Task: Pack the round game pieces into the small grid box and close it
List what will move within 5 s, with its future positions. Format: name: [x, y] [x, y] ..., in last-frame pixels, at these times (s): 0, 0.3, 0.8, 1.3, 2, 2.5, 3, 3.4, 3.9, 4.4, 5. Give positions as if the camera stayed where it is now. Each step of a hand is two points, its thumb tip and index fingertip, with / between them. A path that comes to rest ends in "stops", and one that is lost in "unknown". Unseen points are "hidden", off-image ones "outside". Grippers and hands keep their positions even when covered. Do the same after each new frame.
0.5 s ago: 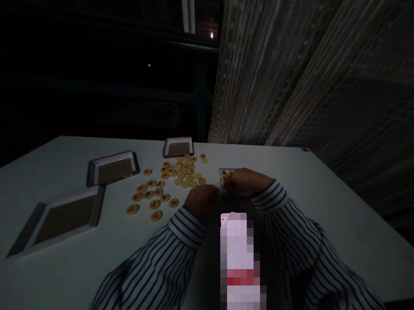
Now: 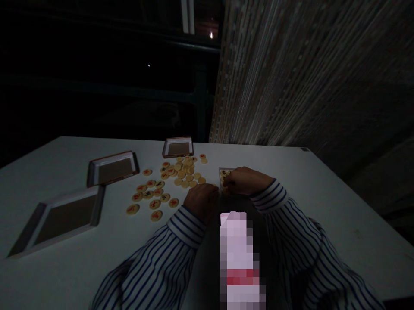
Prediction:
round wooden game piece with black character: hidden hidden [183, 212] [183, 212] [183, 212] [182, 210] [176, 185] [173, 183] [179, 189] [181, 187] [183, 195]
left hand: [215, 193]/[218, 191] [207, 182]/[208, 180] [184, 172]/[185, 169] [167, 182]/[169, 181] [180, 215]/[188, 205] [180, 213]/[187, 206] [174, 189]/[177, 181] [170, 185]/[174, 178] [177, 188]/[180, 183] [172, 186]/[174, 181] [157, 180]/[161, 176]
right hand: [231, 187]/[227, 189] [233, 174]/[231, 176] [233, 172]/[230, 172] [213, 194]/[214, 194] [202, 199]/[204, 199] [202, 197]/[205, 197] [198, 189]/[200, 190] [197, 191]/[199, 192] [182, 199]/[183, 191] [183, 196]/[184, 191] [186, 201]/[188, 199]

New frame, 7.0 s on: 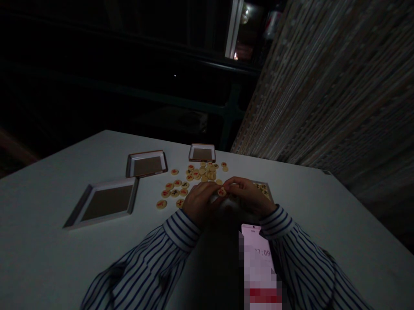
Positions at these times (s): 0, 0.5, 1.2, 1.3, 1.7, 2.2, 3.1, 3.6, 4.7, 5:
round wooden game piece with red character: [221, 191] [218, 190] [217, 188] [217, 188] [233, 182] [252, 174] [251, 173] [251, 174] stops
left hand: [223, 197]/[223, 189] [219, 195]/[217, 186] [222, 193]/[217, 185] [223, 193]/[216, 184] [240, 187]/[232, 179] [259, 180]/[253, 172] [253, 178]/[250, 172] [253, 176]/[250, 173] [250, 174]/[249, 175] [251, 175]/[247, 172]
right hand: [225, 189]/[224, 188] [237, 178]/[235, 178] [240, 183]/[235, 183] [240, 184]/[235, 184] [248, 180]/[243, 180] [260, 173]/[255, 172] [257, 176]/[252, 172] [255, 177]/[249, 172] [254, 180]/[249, 173] [251, 181]/[247, 174]

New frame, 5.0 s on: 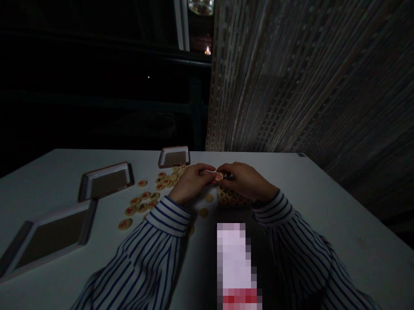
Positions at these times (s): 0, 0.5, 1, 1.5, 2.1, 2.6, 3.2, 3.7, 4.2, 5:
round wooden game piece with red character: [219, 177] [220, 177] [223, 183] [224, 186] [224, 187] [224, 191] [223, 191] [223, 192] [223, 192] hidden
left hand: [219, 175]/[217, 171] [217, 176]/[216, 171] [207, 172]/[207, 169] [214, 197]/[216, 192] [216, 201]/[218, 199] [215, 200]/[216, 200] [213, 198]/[217, 197] [213, 197]/[215, 196] unknown
right hand: [219, 181]/[217, 174] [221, 181]/[217, 175] [223, 186]/[220, 180] [226, 189]/[223, 185] [228, 190]/[226, 188] [227, 193]/[227, 191] [227, 192]/[225, 193] [228, 192]/[225, 193] [228, 189]/[225, 190] [228, 173]/[223, 172]

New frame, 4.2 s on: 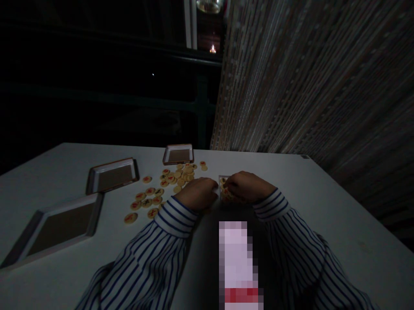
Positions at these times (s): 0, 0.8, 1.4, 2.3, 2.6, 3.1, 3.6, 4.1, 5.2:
round wooden game piece with red character: [160, 192] hidden hidden hidden hidden hidden hidden hidden [149, 196]
right hand: [231, 187]/[228, 189] [232, 172]/[227, 171] [224, 176]/[220, 176] [182, 196]/[183, 195] [166, 198]/[166, 198] [157, 211]/[158, 207] [151, 205]/[160, 201] [151, 205]/[159, 204] [149, 203]/[148, 193]

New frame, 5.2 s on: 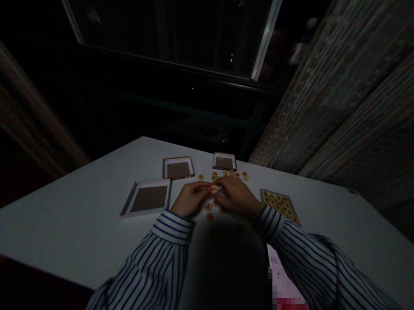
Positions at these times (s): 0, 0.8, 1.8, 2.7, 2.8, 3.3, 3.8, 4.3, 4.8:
round wooden game piece with red character: [215, 189] [232, 202] [258, 208] [275, 200] [277, 202] stops
left hand: [215, 188]/[215, 186] [233, 202]/[234, 199] [261, 209]/[257, 204] [276, 201]/[277, 195] [278, 203]/[277, 197] [278, 208]/[278, 201] [277, 206]/[278, 204] [280, 206]/[280, 205] [277, 205]/[274, 201]
right hand: [215, 194]/[213, 186] [231, 209]/[232, 200] [264, 216]/[260, 207] [285, 209]/[280, 202] stops

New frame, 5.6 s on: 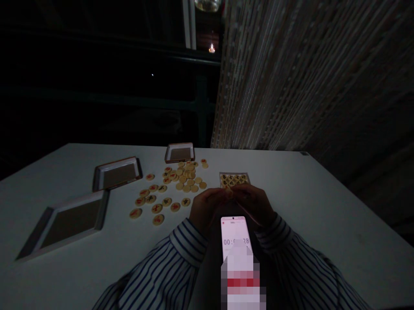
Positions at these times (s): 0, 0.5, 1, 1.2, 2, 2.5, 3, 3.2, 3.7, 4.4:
round wooden game piece with red character: [228, 191] [221, 188] [226, 190] [227, 191] [227, 191] [226, 189] [234, 170] [231, 175] [235, 185] [234, 186]
left hand: [229, 194]/[227, 193] [220, 188]/[218, 183] [225, 190]/[224, 188] [227, 191]/[226, 187] [227, 192]/[227, 190] [225, 190]/[226, 190] [222, 192]/[223, 191] stops
right hand: [234, 196]/[230, 191] [243, 186]/[242, 182] [232, 196]/[227, 189] [232, 196]/[228, 189] [228, 198]/[223, 193] [227, 193]/[224, 186] [236, 175]/[233, 169] [234, 179]/[231, 173] [235, 187]/[233, 185] [237, 188]/[234, 190]

